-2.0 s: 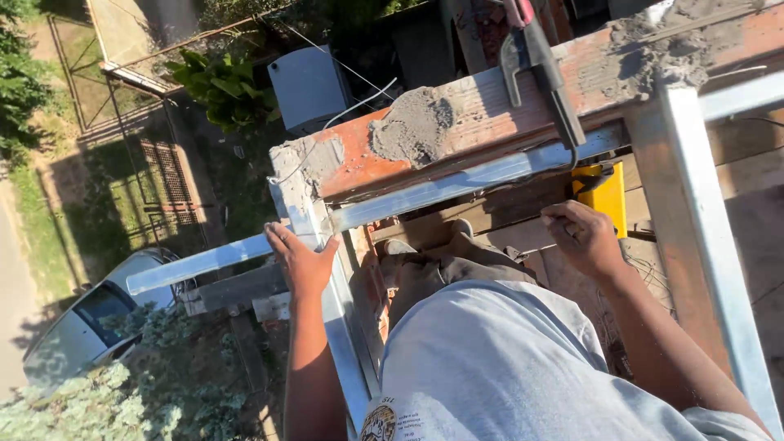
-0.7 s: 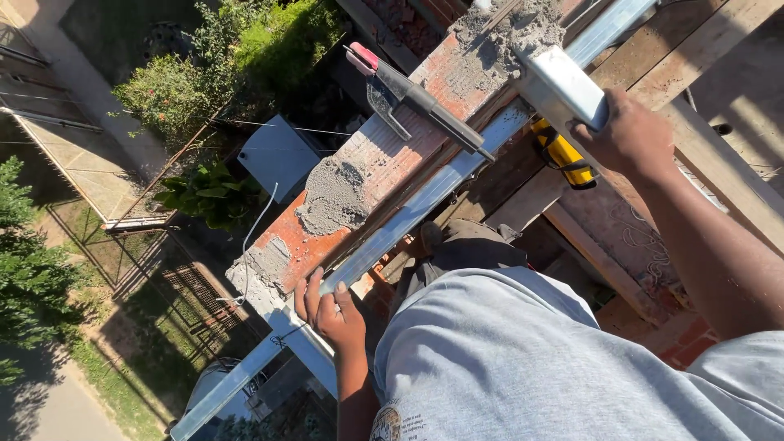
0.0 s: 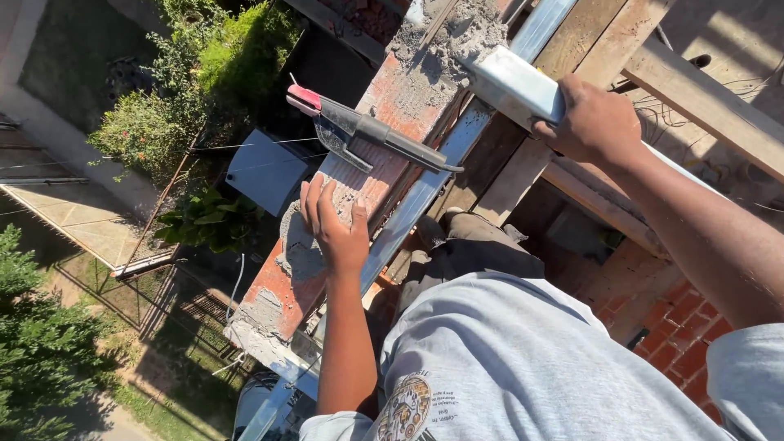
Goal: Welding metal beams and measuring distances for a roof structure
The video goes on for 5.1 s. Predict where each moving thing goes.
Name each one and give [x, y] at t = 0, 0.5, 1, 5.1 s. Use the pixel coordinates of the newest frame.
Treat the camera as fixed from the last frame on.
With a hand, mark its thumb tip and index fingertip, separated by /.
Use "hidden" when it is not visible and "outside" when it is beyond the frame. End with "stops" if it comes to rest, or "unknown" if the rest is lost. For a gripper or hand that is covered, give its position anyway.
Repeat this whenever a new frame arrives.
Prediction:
left hand: [358, 202]/[336, 185] [331, 191]/[319, 193] [325, 181]/[309, 180] unknown
right hand: [537, 131]/[563, 96] [536, 130]/[559, 99] [535, 127]/[562, 106] outside

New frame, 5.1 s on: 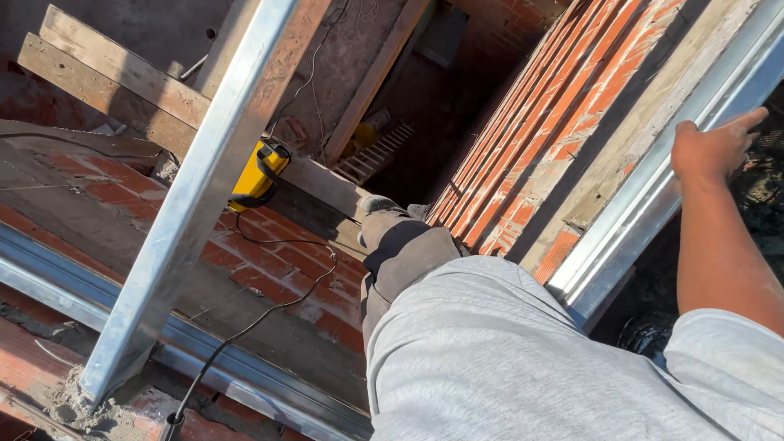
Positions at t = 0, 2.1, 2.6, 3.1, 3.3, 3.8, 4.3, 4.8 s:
right hand: [689, 122]/[768, 114] [703, 118]/[754, 129] [697, 111]/[743, 123] stops

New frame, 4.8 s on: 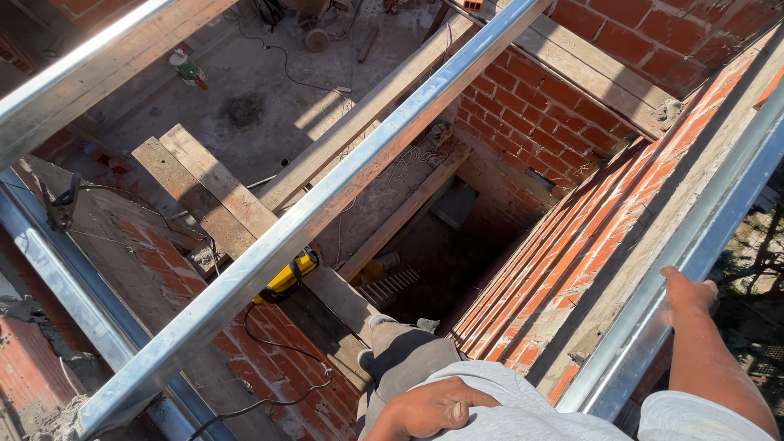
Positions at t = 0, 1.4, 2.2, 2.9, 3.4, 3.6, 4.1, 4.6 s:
left hand: [466, 405]/[507, 414] [483, 388]/[508, 413] [507, 392]/[529, 424] [548, 401]/[573, 433] [545, 398]/[566, 429] [555, 400]/[576, 435] [547, 389]/[563, 415] [553, 403]/[561, 436]

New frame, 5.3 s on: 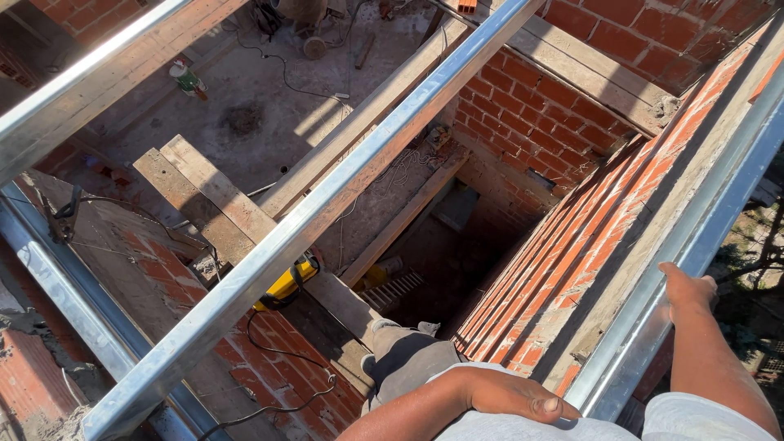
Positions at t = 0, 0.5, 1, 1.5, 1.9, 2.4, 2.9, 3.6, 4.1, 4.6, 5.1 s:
left hand: [558, 404]/[578, 425] [559, 410]/[583, 429] [564, 406]/[582, 429] [558, 420]/[577, 431] [561, 417]/[575, 428] [551, 419]/[573, 431] [563, 421]/[567, 434] [558, 419]/[565, 437] [559, 419]/[573, 439] [551, 408]/[544, 421] [548, 420]/[560, 423]

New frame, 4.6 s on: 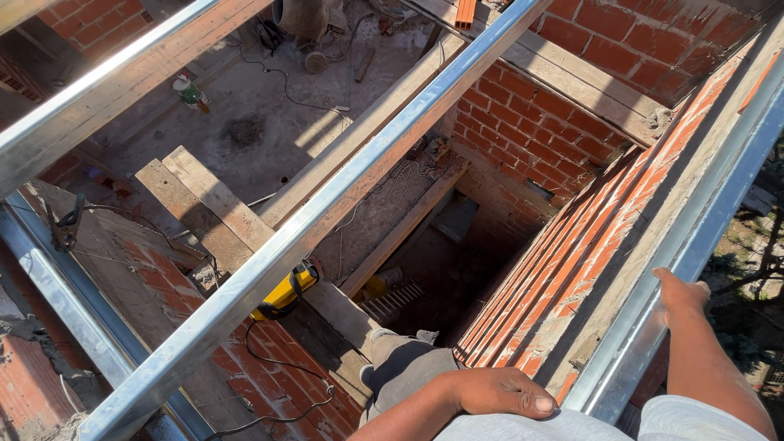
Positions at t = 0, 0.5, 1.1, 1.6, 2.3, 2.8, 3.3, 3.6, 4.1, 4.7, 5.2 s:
left hand: [548, 408]/[542, 423] [546, 421]/[559, 426] [546, 430]/outside [544, 432]/[567, 435] [544, 427]/[567, 430] [545, 416]/[565, 424] [546, 416]/[561, 421] stops

